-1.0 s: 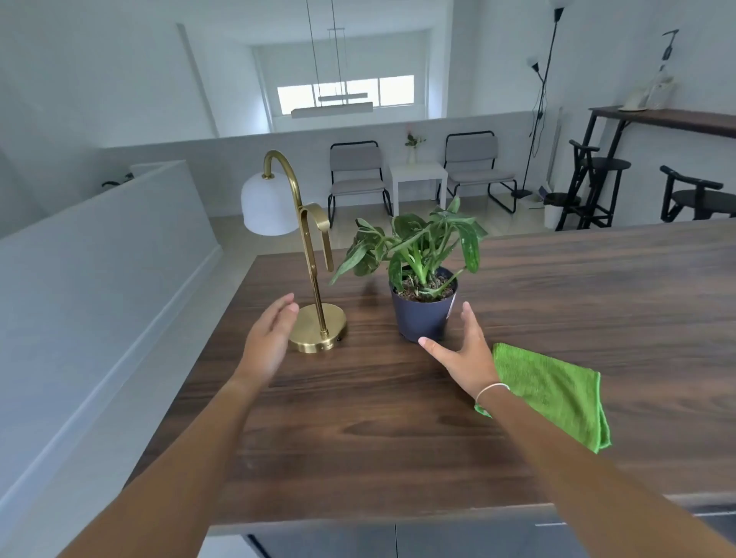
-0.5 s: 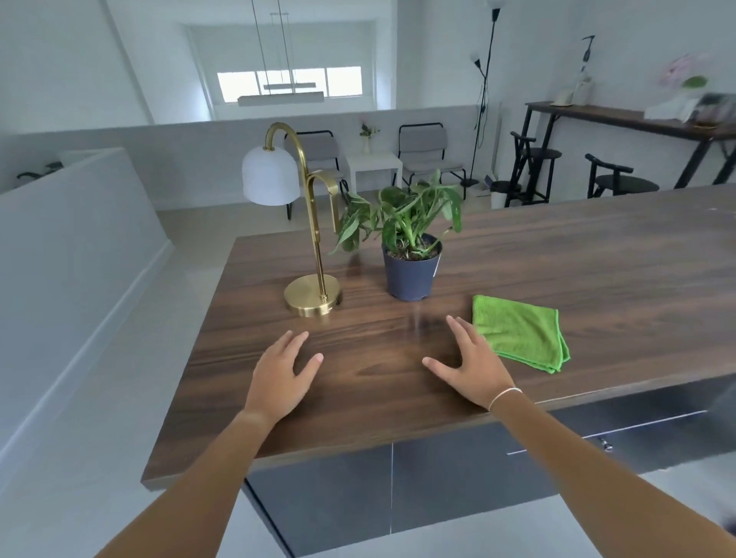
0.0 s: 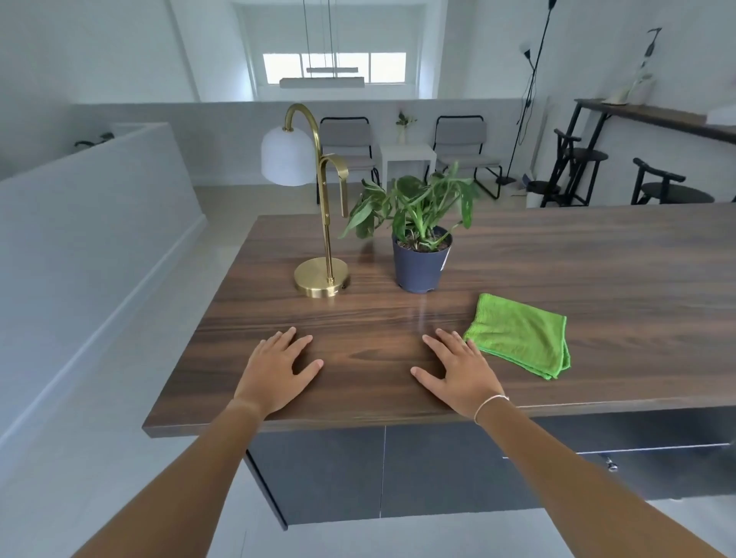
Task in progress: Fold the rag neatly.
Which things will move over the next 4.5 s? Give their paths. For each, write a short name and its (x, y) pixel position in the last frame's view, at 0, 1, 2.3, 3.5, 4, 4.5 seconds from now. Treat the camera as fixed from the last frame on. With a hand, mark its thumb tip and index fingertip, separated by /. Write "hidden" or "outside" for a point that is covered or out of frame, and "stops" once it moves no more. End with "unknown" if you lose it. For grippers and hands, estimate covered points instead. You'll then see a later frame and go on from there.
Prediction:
green rag: (520, 335) (520, 335) (520, 335) (509, 334) (553, 316) (574, 335)
left hand: (319, 359)/(309, 332) (318, 359)/(309, 333) (327, 347)/(317, 326) (496, 304)/(491, 303) (530, 277)/(521, 274) (526, 307)/(527, 298)
right hand: (413, 366)/(425, 330) (413, 365)/(424, 333) (428, 348)/(438, 320) (542, 323)/(548, 321) (600, 287)/(599, 293) (598, 284)/(600, 281)

